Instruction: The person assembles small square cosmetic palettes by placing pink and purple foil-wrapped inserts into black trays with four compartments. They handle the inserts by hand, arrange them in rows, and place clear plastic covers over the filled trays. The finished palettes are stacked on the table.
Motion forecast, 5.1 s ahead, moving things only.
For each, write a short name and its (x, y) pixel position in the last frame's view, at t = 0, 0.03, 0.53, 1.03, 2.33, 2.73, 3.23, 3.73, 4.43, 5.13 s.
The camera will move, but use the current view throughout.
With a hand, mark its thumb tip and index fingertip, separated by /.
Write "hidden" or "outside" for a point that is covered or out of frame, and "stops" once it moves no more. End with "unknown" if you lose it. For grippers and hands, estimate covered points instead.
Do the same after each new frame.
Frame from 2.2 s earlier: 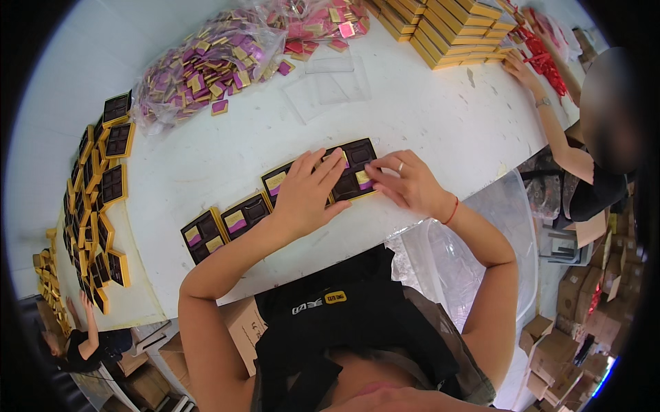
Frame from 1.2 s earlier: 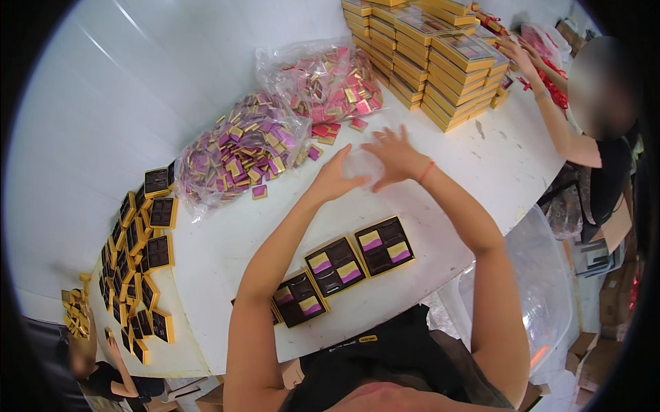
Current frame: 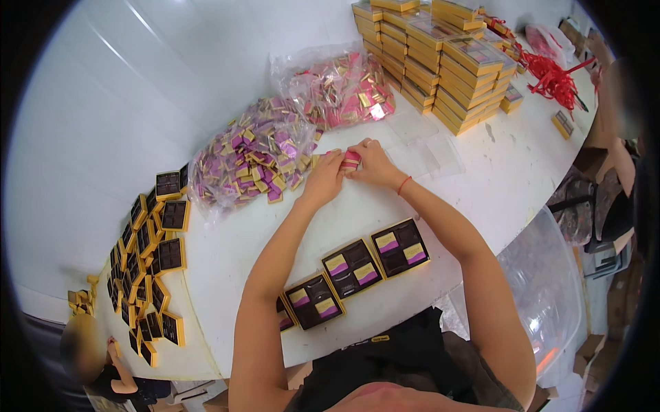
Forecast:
pink and gold foil insert: (345, 165) (345, 167) (329, 194) (262, 293) (266, 328) stops
pink and gold foil insert: (353, 160) (352, 162) (349, 192) (293, 269) (271, 303) stops
pink and gold foil insert: hidden hidden hidden (343, 211) (343, 211) (343, 211) (355, 203) (296, 287) (309, 313) (310, 317)
pink and gold foil insert: hidden hidden hidden (368, 191) (368, 191) (368, 191) (383, 187) (328, 248) (317, 286) (316, 290)
left hand: (341, 174)/(342, 154) (340, 179)/(341, 158) (331, 197)/(329, 185) (263, 281)/(265, 272) (287, 332)/(272, 317) (282, 329)/(272, 316) (354, 212)/(352, 199) (303, 292)/(296, 273) (309, 314)/(302, 310) (315, 322)/(307, 308)
right hand: (348, 175)/(349, 152) (349, 178)/(349, 155) (350, 197)/(346, 189) (295, 265)/(286, 257) (294, 311)/(269, 301) (316, 272)/(289, 256) (375, 193)/(384, 181) (335, 250)/(325, 239) (329, 290)/(318, 287) (335, 282)/(318, 277)

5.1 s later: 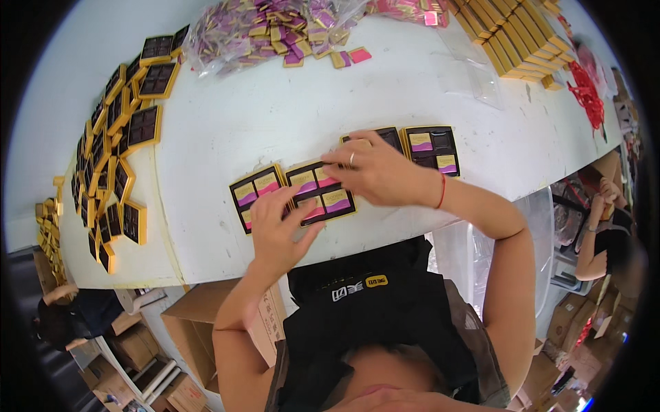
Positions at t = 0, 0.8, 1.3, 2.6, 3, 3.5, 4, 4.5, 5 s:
pink and gold foil insert: hidden hidden hidden (380, 22) (384, 33) (329, 166) (349, 160) (334, 154) (353, 170)
pink and gold foil insert: (359, 56) (404, 55) outside hidden (430, 69) (401, 158) (403, 147) (396, 137) (383, 137)
plastic bag of pink inserts: (407, 10) outside outside outside (396, 1) stops
left hand: (314, 218)/(309, 197) outside (394, 24)/(378, 25) (387, 30)/outside (400, 32)/(399, 26) (337, 182)/(341, 171) (354, 175)/(355, 155) (341, 156)/(344, 139) (356, 175)/(359, 164)
right hand: (348, 172)/(331, 161) (411, 53)/(410, 55) (403, 2)/(406, 5) (436, 22)/(430, 23) (448, 72)/(434, 71) (418, 161)/(403, 149) (408, 154)/(401, 141) (414, 150)/(414, 142) (403, 138)/(392, 127)

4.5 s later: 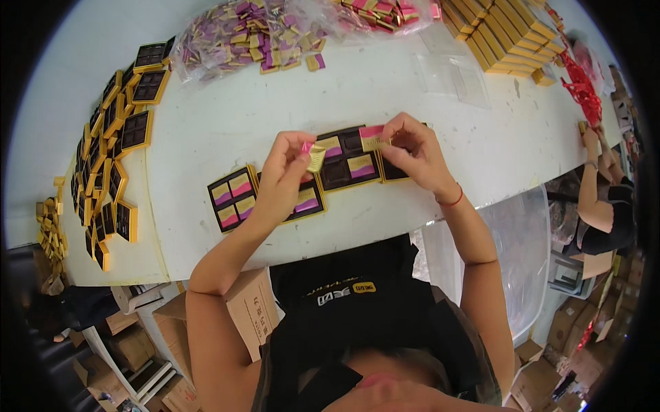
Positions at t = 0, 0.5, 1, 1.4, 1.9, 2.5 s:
pink and gold foil insert: (313, 156) (333, 171) (342, 173) (334, 178) (324, 176) (324, 176)
pink and gold foil insert: (372, 137) (361, 137) (353, 148) (356, 151) (347, 149) (347, 149)
left hand: (311, 155)/(314, 138) (328, 174)/(331, 163) (338, 192)/(342, 170) (331, 195)/(343, 174) (362, 7)/(361, 0) (360, 24)/(359, 14)
right hand: (385, 147)/(385, 139) (373, 135)/(361, 124) (355, 142)/(346, 136) (369, 172)/(362, 152) (385, 10)/(383, 7) (385, 22)/(392, 20)

